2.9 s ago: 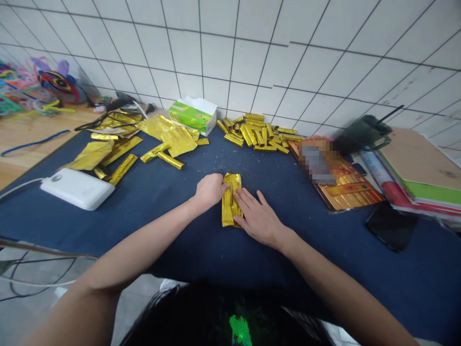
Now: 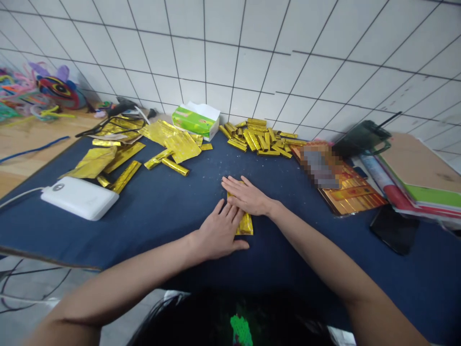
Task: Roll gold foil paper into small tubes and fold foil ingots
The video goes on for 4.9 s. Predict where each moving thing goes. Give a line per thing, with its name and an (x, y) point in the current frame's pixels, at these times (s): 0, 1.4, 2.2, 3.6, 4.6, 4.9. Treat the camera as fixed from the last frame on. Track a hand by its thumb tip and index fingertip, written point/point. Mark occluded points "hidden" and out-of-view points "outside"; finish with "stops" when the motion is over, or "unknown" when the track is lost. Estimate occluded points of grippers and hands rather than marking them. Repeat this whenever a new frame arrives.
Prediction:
left hand: (248, 238)/(244, 207) (258, 302)/(255, 237) (258, 303)/(256, 235) (257, 296)/(260, 235) (255, 294)/(259, 236) (263, 248)/(258, 205)
right hand: (227, 199)/(220, 184) (211, 250)/(204, 214) (222, 180)/(230, 176) (234, 169)/(240, 170) unknown

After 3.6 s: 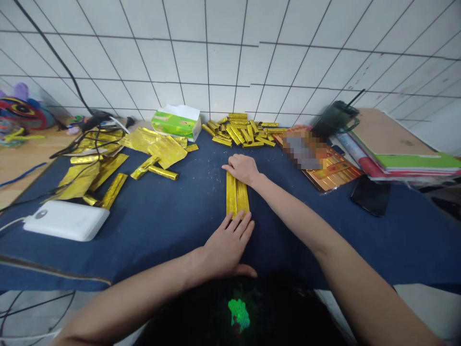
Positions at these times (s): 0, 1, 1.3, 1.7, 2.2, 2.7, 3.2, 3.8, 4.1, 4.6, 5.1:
left hand: (259, 279)/(255, 223) (258, 277)/(255, 224) (259, 234)/(249, 196) (251, 257)/(252, 207) unknown

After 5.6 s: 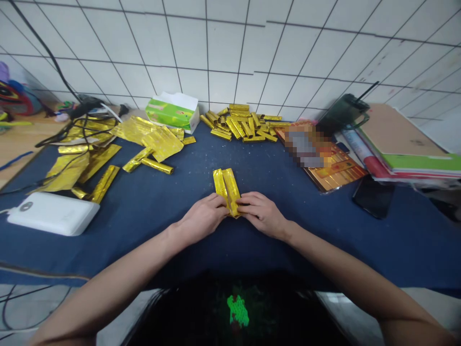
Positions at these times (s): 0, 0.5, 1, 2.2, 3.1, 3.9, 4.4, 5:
folded gold foil sheet: (227, 191) (227, 188) (227, 188) (227, 188) (224, 188) (224, 189) (219, 191) (228, 202)
left hand: (228, 214)/(233, 216) (224, 208)/(223, 211) (223, 206)/(218, 212) (224, 204)/(214, 203) (228, 216)/(233, 209) (224, 232)/(229, 212) (236, 239)/(236, 211) (232, 228)/(227, 196)
right hand: (244, 213)/(236, 214) (241, 204)/(245, 210) (238, 200)/(244, 206) (238, 199)/(245, 205) (244, 217)/(236, 210) (240, 217)/(235, 207) (240, 208)/(235, 194) (241, 198)/(234, 189)

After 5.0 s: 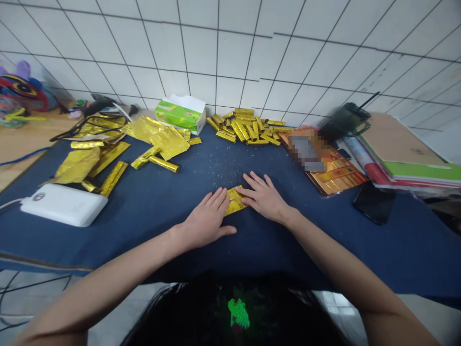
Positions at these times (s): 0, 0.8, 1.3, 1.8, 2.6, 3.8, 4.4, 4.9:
folded gold foil sheet: (230, 202) (233, 211) (236, 210) (232, 204) stops
left hand: (234, 226)/(230, 196) (240, 238)/(240, 211) (235, 217)/(236, 204) (227, 203)/(231, 194) (221, 201)/(231, 193) (228, 202)/(233, 196) stops
right hand: (244, 198)/(236, 189) (243, 203)/(232, 190) (249, 186)/(248, 183) (243, 206)/(237, 200) (244, 204)/(237, 197) (232, 212)/(233, 213) (230, 213)/(235, 213) (233, 206)/(235, 210)

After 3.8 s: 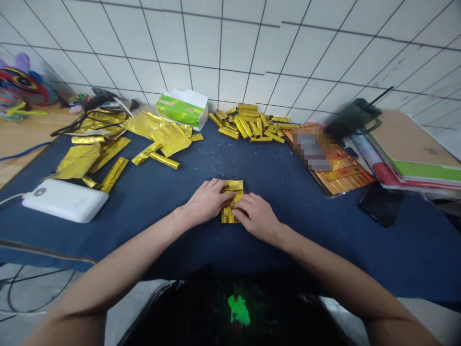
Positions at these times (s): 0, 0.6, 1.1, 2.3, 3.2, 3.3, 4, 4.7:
left hand: (230, 201)/(235, 195) (230, 202)/(236, 195) (230, 201)/(236, 193) (230, 211)/(236, 195) (228, 231)/(237, 195) (227, 235)/(237, 195) (227, 232)/(237, 195) (227, 211)/(229, 202)
right hand: (234, 211)/(235, 212) (231, 212)/(237, 212) (235, 205)/(237, 209) (244, 243)/(235, 225) (238, 230)/(231, 226) (236, 229)/(229, 224) (235, 220)/(234, 223) (233, 203)/(235, 209)

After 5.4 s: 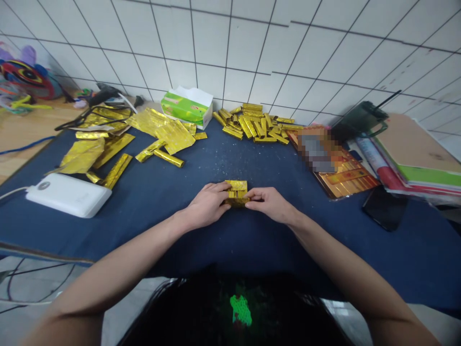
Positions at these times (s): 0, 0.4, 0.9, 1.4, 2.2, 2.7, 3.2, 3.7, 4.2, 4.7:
left hand: (228, 205)/(230, 203) (230, 203)/(226, 206) (231, 204)/(227, 205) (230, 202)/(241, 191) (232, 204)/(238, 197) (232, 204)/(239, 196) (231, 213)/(242, 201) (230, 220)/(237, 198) (227, 227)/(239, 201) (227, 226)/(238, 200)
right hand: (246, 205)/(241, 201) (245, 197)/(245, 200) (245, 195)/(247, 198) (244, 194)/(248, 198) (242, 203)/(239, 183) (243, 202)/(240, 184) (247, 201)/(240, 184) stops

